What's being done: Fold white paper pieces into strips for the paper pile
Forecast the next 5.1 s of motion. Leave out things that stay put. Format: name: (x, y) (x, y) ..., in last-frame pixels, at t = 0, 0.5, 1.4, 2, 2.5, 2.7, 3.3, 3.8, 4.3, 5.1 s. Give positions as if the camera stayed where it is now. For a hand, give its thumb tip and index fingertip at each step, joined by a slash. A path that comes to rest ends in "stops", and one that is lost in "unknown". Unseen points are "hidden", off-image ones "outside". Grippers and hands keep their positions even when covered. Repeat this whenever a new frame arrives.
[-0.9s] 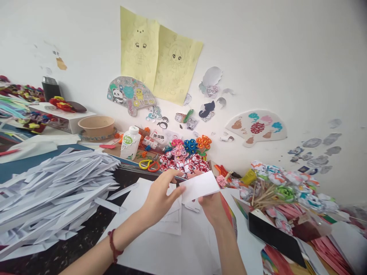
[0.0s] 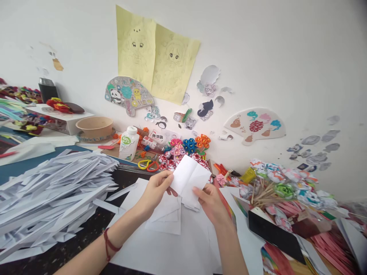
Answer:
small white paper sheet: (190, 180) (193, 177) (186, 192) (186, 191) (185, 192) (184, 192) (190, 192) (183, 197) (182, 197) (180, 198)
left hand: (175, 174)/(179, 183) (182, 186)/(185, 175) (176, 182)/(182, 184) (176, 176)/(170, 190) (176, 176)/(168, 190) (175, 176)/(168, 191) (181, 188)/(185, 177) (181, 186)/(175, 190) (177, 180)/(172, 187) (180, 182)/(177, 189)
right hand: (195, 188)/(190, 182) (192, 187)/(189, 176) (196, 184)/(193, 180) (197, 183)/(198, 190) (195, 185)/(195, 190) (195, 185)/(194, 187) (195, 185)/(193, 188) (191, 185)/(188, 183) (189, 187)/(188, 187) (189, 186)/(188, 190)

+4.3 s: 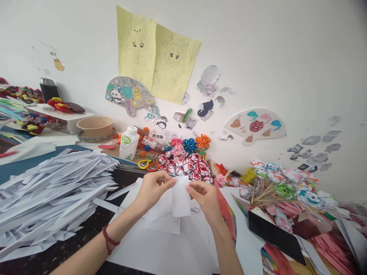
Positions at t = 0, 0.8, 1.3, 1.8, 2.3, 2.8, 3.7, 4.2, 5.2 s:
small white paper sheet: (181, 196) (180, 198) (182, 198) (181, 198) (183, 193) (180, 204) (188, 190) (188, 188) (177, 206)
left hand: (177, 180)/(172, 186) (179, 181)/(177, 189) (180, 182)/(180, 187) (180, 181)/(179, 185) (179, 183)/(180, 188) (178, 184)/(178, 191) (175, 190)/(183, 188) (177, 190)/(183, 189) (183, 188)/(183, 194)
right hand: (188, 187)/(187, 187) (188, 186)/(187, 189) (191, 186)/(190, 191) (190, 187)/(192, 194) (192, 184)/(192, 188) (190, 186)/(190, 186) (193, 190)/(194, 186) (194, 187)/(192, 188) (186, 187)/(184, 190)

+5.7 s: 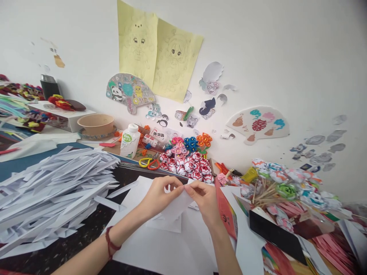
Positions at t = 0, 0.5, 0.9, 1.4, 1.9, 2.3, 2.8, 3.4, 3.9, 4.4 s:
small white paper sheet: (178, 204) (186, 198) (183, 194) (181, 210) (181, 210) (181, 205) (180, 196) (176, 200) (177, 201) (179, 203)
left hand: (184, 186)/(184, 192) (181, 188)/(182, 193) (174, 180)/(174, 184) (182, 195)/(180, 197) (182, 193)/(181, 197) (179, 188)/(181, 188) (180, 189)/(176, 192) (182, 184)/(181, 190) (181, 183)/(180, 188) (180, 182)/(179, 186)
right hand: (187, 186)/(186, 191) (198, 181)/(196, 185) (194, 190)/(194, 196) (185, 200)/(182, 202) (187, 202)/(186, 208) (187, 199)/(188, 203) (195, 183)/(193, 185) (186, 192)/(185, 193) (190, 188)/(191, 191) (190, 190)/(192, 194)

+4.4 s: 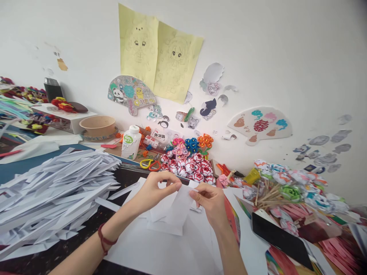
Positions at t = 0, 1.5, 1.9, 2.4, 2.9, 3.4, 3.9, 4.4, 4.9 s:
small white paper sheet: (180, 205) (177, 190) (181, 187) (185, 184) (188, 182) (185, 180) (186, 182) (188, 177) (185, 187)
left hand: (181, 183)/(180, 188) (178, 209)/(186, 204) (178, 209)/(179, 209) (177, 208)/(182, 208) (174, 186)/(178, 183) (167, 167)/(173, 163) (174, 173)/(171, 175) (174, 173)/(173, 177) (184, 188)/(180, 187)
right hand: (191, 192)/(193, 196) (197, 189)/(189, 193) (198, 194)/(190, 194) (194, 200)/(190, 197) (196, 198)/(191, 196) (194, 197)/(187, 196) (198, 193)/(190, 189) (197, 183)/(207, 168) (189, 189)/(192, 176)

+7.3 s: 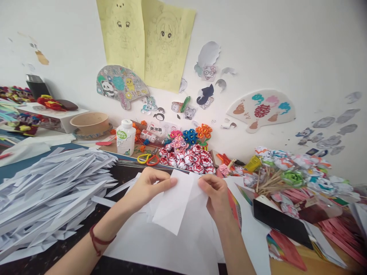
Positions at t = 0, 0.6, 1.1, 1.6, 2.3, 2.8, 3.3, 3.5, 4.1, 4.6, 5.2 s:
small white paper sheet: (181, 202) (183, 180) (187, 171) (187, 170) (188, 171) (188, 171) (188, 172) (189, 173) (188, 173) (184, 173) (182, 185)
left hand: (176, 181)/(167, 195) (172, 170)/(163, 181) (168, 170)/(173, 169) (171, 172)/(175, 168) (171, 170)/(176, 167) (166, 173)/(175, 166) (166, 173)/(174, 168) (167, 173)/(174, 168) (170, 171)/(174, 168) (167, 166)/(169, 173) (177, 175)/(178, 171)
right hand: (199, 182)/(199, 183) (197, 177)/(200, 185) (207, 174)/(202, 172) (202, 178)/(203, 173) (203, 177)/(204, 172) (207, 178)/(203, 169) (206, 179)/(203, 171) (205, 180)/(203, 171) (204, 177)/(201, 171) (201, 176)/(198, 180) (192, 179)/(190, 187)

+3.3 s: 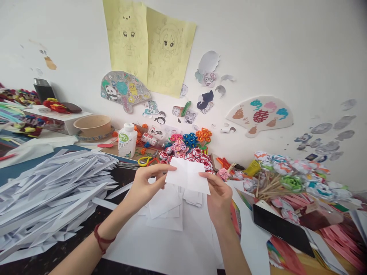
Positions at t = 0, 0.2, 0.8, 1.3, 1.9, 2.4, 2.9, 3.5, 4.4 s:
small white paper sheet: (188, 175) (189, 176) (188, 176) (184, 176) (182, 187) (176, 202) (177, 204) (180, 215) (170, 196)
left hand: (166, 176)/(174, 171) (167, 176)/(174, 171) (170, 174)/(174, 171) (168, 169)/(169, 176) (177, 178)/(178, 174) (178, 184)/(178, 192) (177, 188)/(178, 193) (182, 196)/(179, 201) (171, 178)/(170, 186)
right hand: (205, 182)/(203, 175) (204, 183)/(202, 174) (203, 180)/(200, 174) (200, 180)/(197, 183) (191, 182)/(189, 190) (186, 184)/(185, 184) (187, 192)/(186, 200) (182, 201)/(181, 207) (195, 201)/(194, 206)

